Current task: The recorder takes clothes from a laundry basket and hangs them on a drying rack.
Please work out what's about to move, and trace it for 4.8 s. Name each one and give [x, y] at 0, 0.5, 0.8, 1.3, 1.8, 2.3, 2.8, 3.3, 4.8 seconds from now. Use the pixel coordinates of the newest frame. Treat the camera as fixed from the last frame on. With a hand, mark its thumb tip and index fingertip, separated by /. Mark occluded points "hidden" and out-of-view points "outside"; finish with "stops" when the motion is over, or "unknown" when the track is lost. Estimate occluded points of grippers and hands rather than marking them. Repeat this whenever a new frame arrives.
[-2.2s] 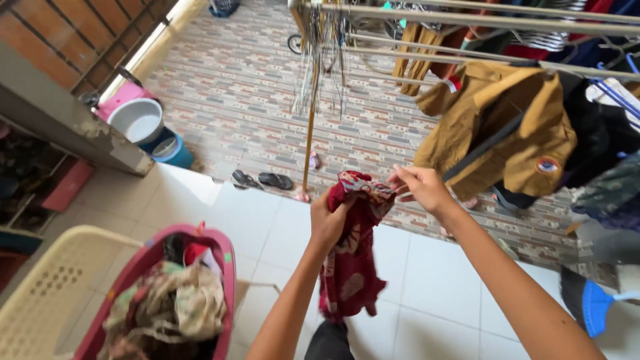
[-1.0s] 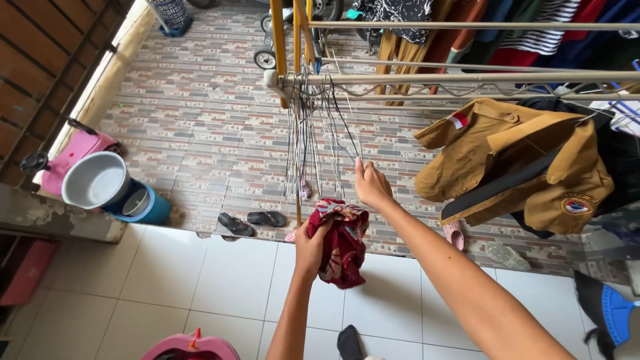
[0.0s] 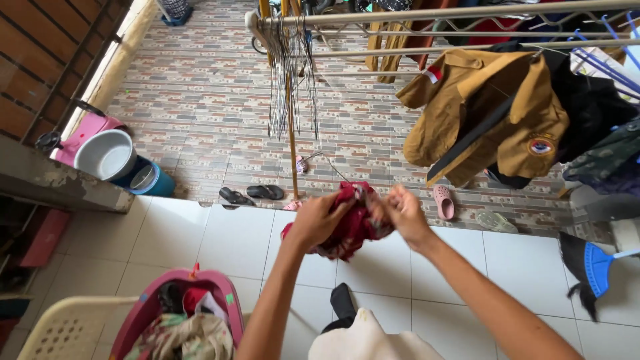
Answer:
red patterned dress: [348, 222] [390, 209] [405, 225] [385, 238] [328, 227] [326, 221] [324, 215] [339, 213] [329, 207]
wire hanger: [338, 175] [438, 115] [475, 126] [444, 184] [406, 191] [379, 184] [386, 184] [375, 164] [372, 181]
left hand: [351, 200]/[350, 191] [393, 220]/[377, 186] [353, 180]/[343, 182] [354, 177]/[348, 174] [315, 145]/[300, 156] [310, 143]/[300, 151] [295, 130]/[288, 145] [322, 142]/[318, 148] [334, 135]/[339, 132]
right hand: [377, 199]/[384, 201] [419, 160]/[424, 170] [468, 166]/[481, 180] [452, 198]/[450, 212] [428, 233]/[452, 208] [421, 235]/[436, 227] [425, 234]/[444, 241] [389, 185]/[405, 173] [385, 181]/[374, 199]

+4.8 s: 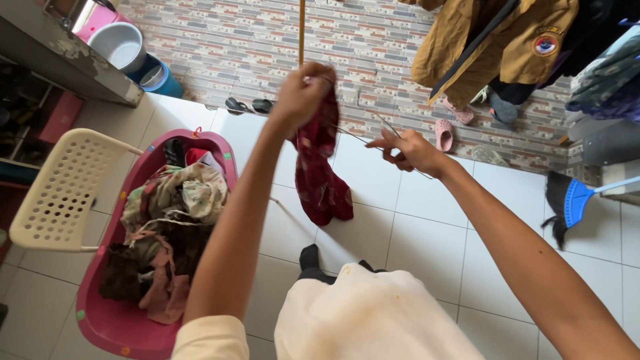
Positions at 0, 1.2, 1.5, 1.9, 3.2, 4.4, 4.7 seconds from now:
red patterned dress: [320, 160] [329, 164] [348, 162] [349, 163] [387, 157] [401, 176] [398, 170]
wire hanger: [368, 130] [318, 52] [294, 100] [334, 102] [416, 112] [442, 89] [456, 94]
left hand: [324, 76]/[330, 72] [327, 70]/[324, 81] [303, 96]/[295, 112] [345, 106]/[337, 108] [344, 128]/[336, 125] [341, 101]/[334, 96] [327, 84]/[325, 85]
right hand: [382, 129]/[370, 150] [354, 171]/[371, 150] [417, 129]/[411, 128] [343, 130]/[334, 88] [437, 41]/[437, 92] [488, 51]/[484, 86] [438, 124]/[472, 90]

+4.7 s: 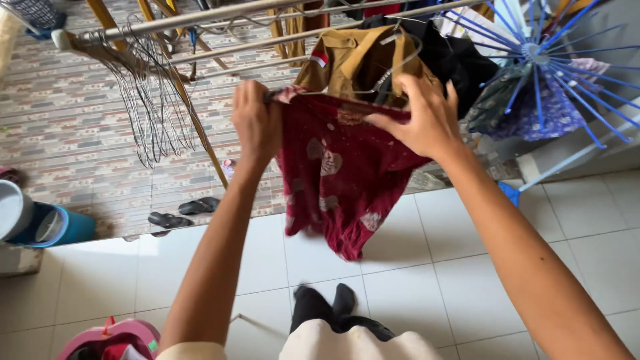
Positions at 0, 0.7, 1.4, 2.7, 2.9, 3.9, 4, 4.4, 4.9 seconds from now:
red patterned dress: [340, 170] [340, 185] [361, 183] [243, 137] stops
wire hanger: [382, 88] [363, 138] [378, 133] hidden hidden hidden hidden hidden hidden
cream floral garment: [144, 231] [144, 231] [144, 231] [144, 231] [144, 231] outside outside outside outside
left hand: [263, 96]/[260, 97] [292, 129]/[284, 121] [317, 164]/[292, 147] [298, 311]/[286, 308] [293, 287]/[284, 290] [205, 289]/[216, 266] [204, 281]/[214, 267] [130, 285]/[167, 291] [150, 161]/[122, 147]
right hand: [371, 119]/[397, 81] [403, 161]/[407, 175] [413, 175]/[431, 155] [318, 214]/[310, 207] [299, 202]/[291, 195] [258, 284]/[266, 288] [251, 274]/[255, 280] [203, 267]/[181, 233] [194, 151]/[203, 129]

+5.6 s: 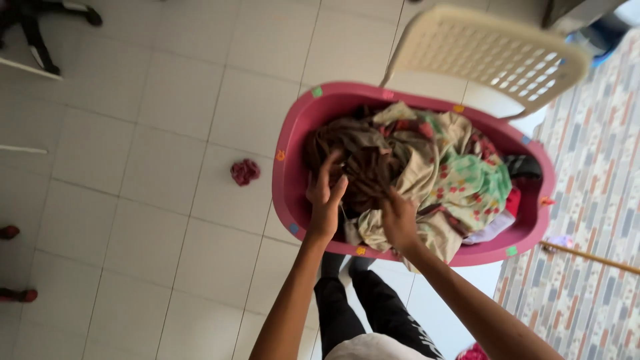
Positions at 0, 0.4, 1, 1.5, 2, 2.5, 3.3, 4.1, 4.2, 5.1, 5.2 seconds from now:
brown polka-dot garment: [358, 165] [440, 286] [421, 259] [449, 254] [447, 303] [424, 307] [301, 275] [276, 268] [300, 249] [318, 294] [311, 288]
left hand: [346, 178]/[345, 160] [406, 300]/[419, 279] [529, 323]/[530, 289] outside outside [534, 308]/outside [376, 305]/[364, 317] [336, 269]/outside [333, 256]/outside outside [441, 334]/[414, 296]
right hand: [383, 200]/[383, 189] [510, 348]/[493, 318] [485, 323]/[497, 319] [454, 325]/[475, 304] outside outside/[551, 319] outside outside outside [313, 284]/[312, 291] [331, 330]/[334, 340]

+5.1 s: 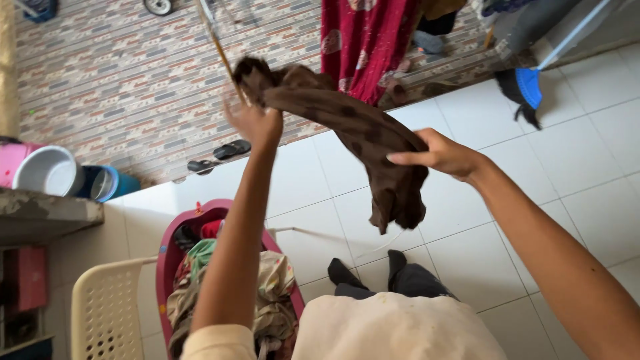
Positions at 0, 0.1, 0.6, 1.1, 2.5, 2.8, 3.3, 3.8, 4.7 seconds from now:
brown polka-dot garment: [360, 135] [372, 142] [399, 168] [409, 155] [399, 186] [405, 202] [389, 175] [398, 140] [354, 28]
left hand: [277, 102]/[243, 95] [279, 118]/[288, 139] [338, 148]/[335, 148] [340, 122]/[332, 140] [343, 178]/[329, 171] [357, 181]/[356, 160] [335, 138]/[336, 145] [320, 71]/[316, 69] [375, 30]/outside
right hand: [394, 163]/[385, 152] [389, 141]/[375, 125] [446, 117]/[435, 115] [453, 114]/[421, 122] [445, 181]/[451, 170] [442, 155]/[433, 145] [445, 186]/[447, 159] [486, 57]/[466, 58] [376, 31]/[370, 28]

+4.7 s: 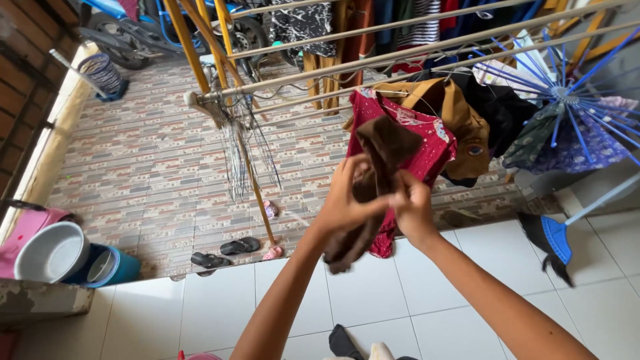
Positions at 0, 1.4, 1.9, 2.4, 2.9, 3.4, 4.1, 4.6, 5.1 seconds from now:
brown polka-dot garment: [372, 185] [182, 211] [189, 148] [205, 128] [214, 103] [253, 65] outside outside outside
left hand: [389, 194]/[372, 160] [166, 222]/[140, 206] [123, 154]/[127, 139] [157, 109]/[168, 104] [182, 88]/[184, 80] [229, 53]/[227, 47] outside outside outside
right hand: [388, 185]/[384, 183] [190, 204]/[204, 164] [215, 129]/[233, 139] [241, 111]/[246, 125] [237, 88]/[240, 84] [268, 44]/[272, 41] outside/[336, 8] outside outside

